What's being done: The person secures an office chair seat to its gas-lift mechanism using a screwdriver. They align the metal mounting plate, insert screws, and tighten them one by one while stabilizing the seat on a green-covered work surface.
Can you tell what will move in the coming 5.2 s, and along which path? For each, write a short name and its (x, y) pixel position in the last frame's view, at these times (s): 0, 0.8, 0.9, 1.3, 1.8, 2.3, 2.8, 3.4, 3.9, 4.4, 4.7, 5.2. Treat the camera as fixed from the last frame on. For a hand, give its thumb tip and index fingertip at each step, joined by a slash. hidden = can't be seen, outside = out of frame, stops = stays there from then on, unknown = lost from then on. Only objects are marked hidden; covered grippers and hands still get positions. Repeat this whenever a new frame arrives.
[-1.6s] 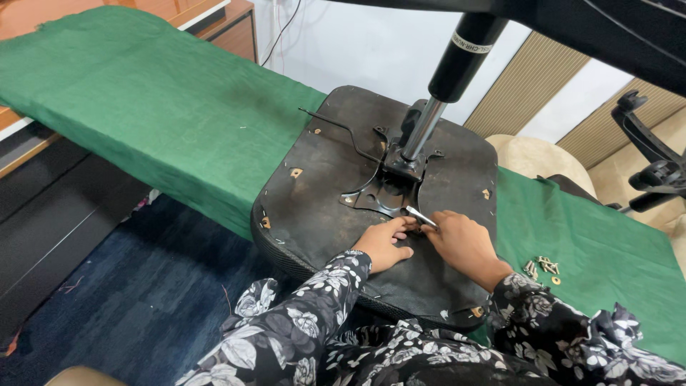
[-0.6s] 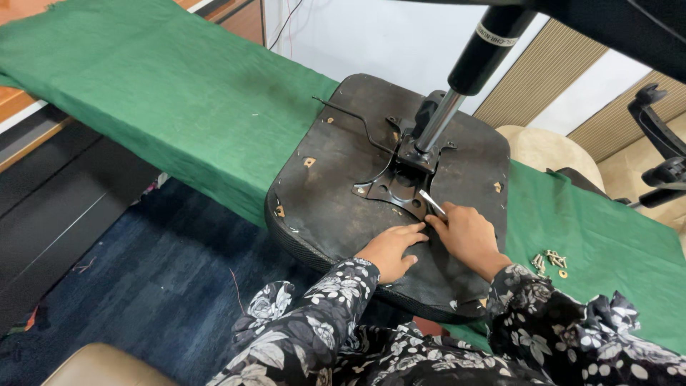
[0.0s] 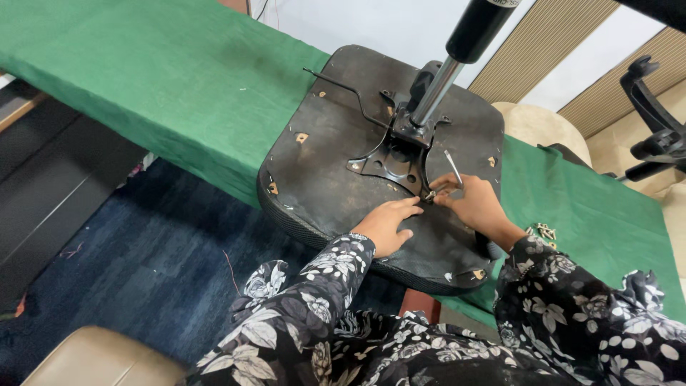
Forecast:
black-handled screwdriver: (460, 181) (446, 193) (446, 193) (446, 204) (476, 241) (501, 188) (510, 148) (497, 146) (492, 145) (487, 146) stops
left hand: (408, 235)/(420, 210) (409, 235)/(420, 208) (409, 235)/(420, 208) (410, 234)/(422, 210) (425, 201)/(431, 191) (443, 194)/(442, 189) (420, 185)/(430, 171) (429, 193)/(435, 185) (432, 195)/(434, 186) (435, 189)/(432, 185) (434, 192)/(429, 181) (429, 186)/(428, 185)
right hand: (438, 200)/(436, 189) (433, 198)/(433, 190) (433, 197)/(437, 193) (426, 202)/(443, 202) (433, 223)/(441, 200) (548, 153)/(516, 164) (528, 142)/(529, 126) (513, 140)/(506, 131) (511, 137)/(503, 127) (500, 141)/(501, 131) (492, 139)/(500, 129) (487, 130)/(520, 120)

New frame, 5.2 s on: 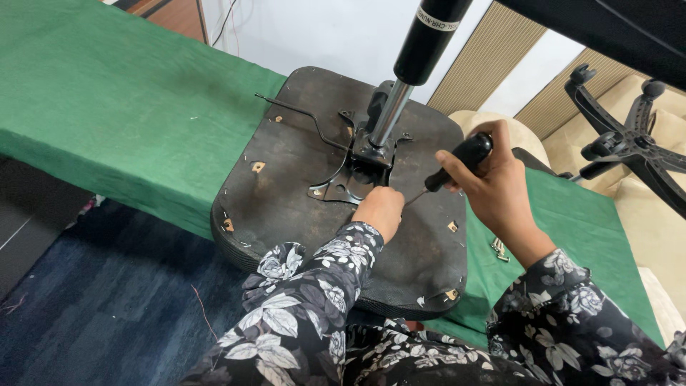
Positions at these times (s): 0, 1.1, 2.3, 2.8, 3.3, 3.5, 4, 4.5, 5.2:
left hand: (396, 207)/(395, 206) (403, 216)/(400, 207) (395, 209)/(394, 209) (403, 220)/(399, 202) (395, 206)/(395, 206) (393, 203)/(395, 201) (399, 217)/(393, 208) (400, 222)/(394, 206) (393, 207)/(391, 205)
right hand: (442, 155)/(473, 144) (444, 142)/(464, 125) (448, 151)/(471, 131) (467, 150)/(464, 127) (458, 146)/(477, 133) (465, 153)/(460, 123) (444, 151)/(470, 135) (455, 162)/(453, 139) (443, 143)/(454, 135)

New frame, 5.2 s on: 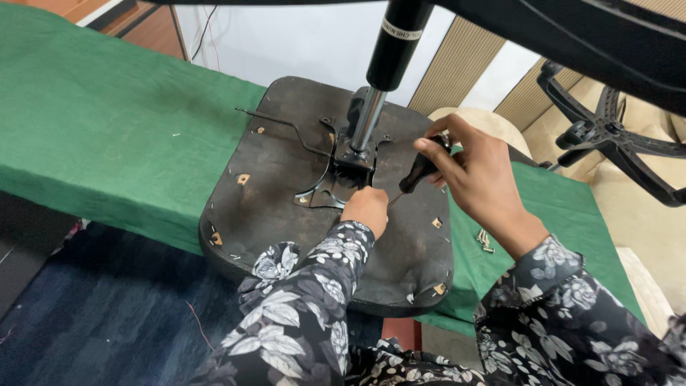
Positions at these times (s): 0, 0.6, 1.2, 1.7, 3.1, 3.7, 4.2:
right hand: (419, 144)/(430, 135) (423, 147)/(440, 140) (426, 158)/(434, 136) (420, 164)/(422, 135) (414, 153)/(445, 146) (419, 155)/(418, 126) (408, 155)/(432, 145)

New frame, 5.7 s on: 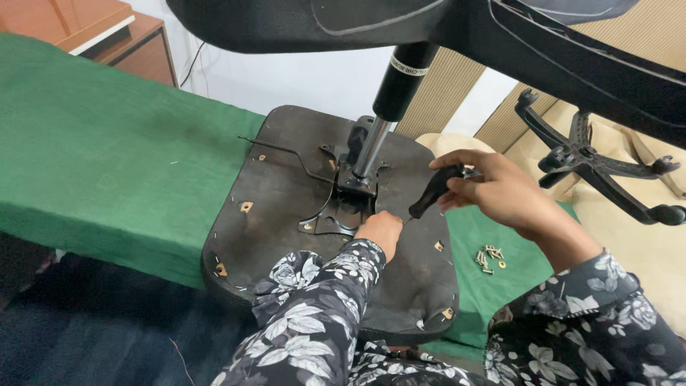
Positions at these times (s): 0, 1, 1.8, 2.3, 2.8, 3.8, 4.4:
left hand: (389, 231)/(393, 230) (386, 238)/(392, 242) (390, 232)/(392, 233) (390, 233)/(391, 233) (388, 240)/(391, 238) (390, 244)/(393, 241) (387, 253)/(397, 246)
right hand: (445, 178)/(433, 167) (439, 193)/(442, 175) (431, 199)/(439, 176) (434, 201)/(428, 168) (422, 187)/(443, 184) (420, 174)/(449, 169) (426, 186)/(442, 168)

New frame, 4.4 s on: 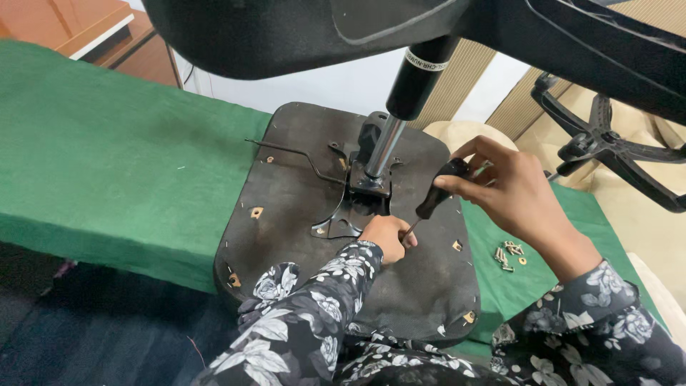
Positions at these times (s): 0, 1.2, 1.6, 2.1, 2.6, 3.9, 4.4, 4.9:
left hand: (401, 251)/(410, 244) (402, 247)/(394, 239) (395, 234)/(396, 230) (403, 241)/(402, 234) (399, 240)/(401, 234) (403, 235)/(404, 231) (402, 230)/(404, 228) (400, 237)/(402, 234)
right hand: (442, 185)/(458, 164) (433, 189)/(472, 191) (447, 201)/(435, 167) (437, 181)/(456, 166) (452, 183)/(460, 157) (459, 179)/(467, 160) (451, 195)/(442, 163) (435, 180)/(464, 188)

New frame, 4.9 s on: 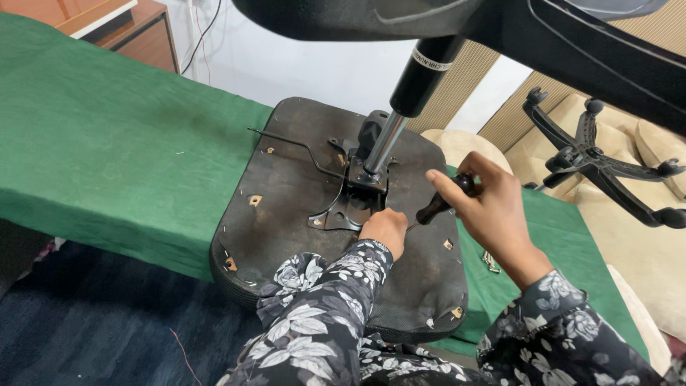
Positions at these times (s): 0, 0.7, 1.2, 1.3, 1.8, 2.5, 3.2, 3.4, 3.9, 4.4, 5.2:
black-handled screwdriver: (435, 207) (433, 206) (425, 199) (422, 197) (428, 194) (430, 198) (432, 198) (428, 189) (434, 203) (429, 203) (434, 206)
left hand: (392, 234)/(394, 232) (392, 233)/(393, 232) (392, 233)/(394, 231) (391, 233)/(394, 231) (393, 230)/(393, 230) (390, 232)/(392, 231) (393, 232)/(394, 232) (394, 232)/(395, 231) (395, 236)/(393, 233) (389, 248)/(388, 239) (384, 246)/(387, 243)
right hand: (434, 177)/(460, 187) (436, 174)/(469, 177) (443, 190)/(435, 170) (433, 188)/(439, 169) (433, 184)/(434, 160) (435, 179)/(453, 171) (433, 176)/(457, 172) (443, 181)/(434, 151) (443, 177)/(468, 185) (445, 196)/(456, 176) (451, 202)/(444, 176)

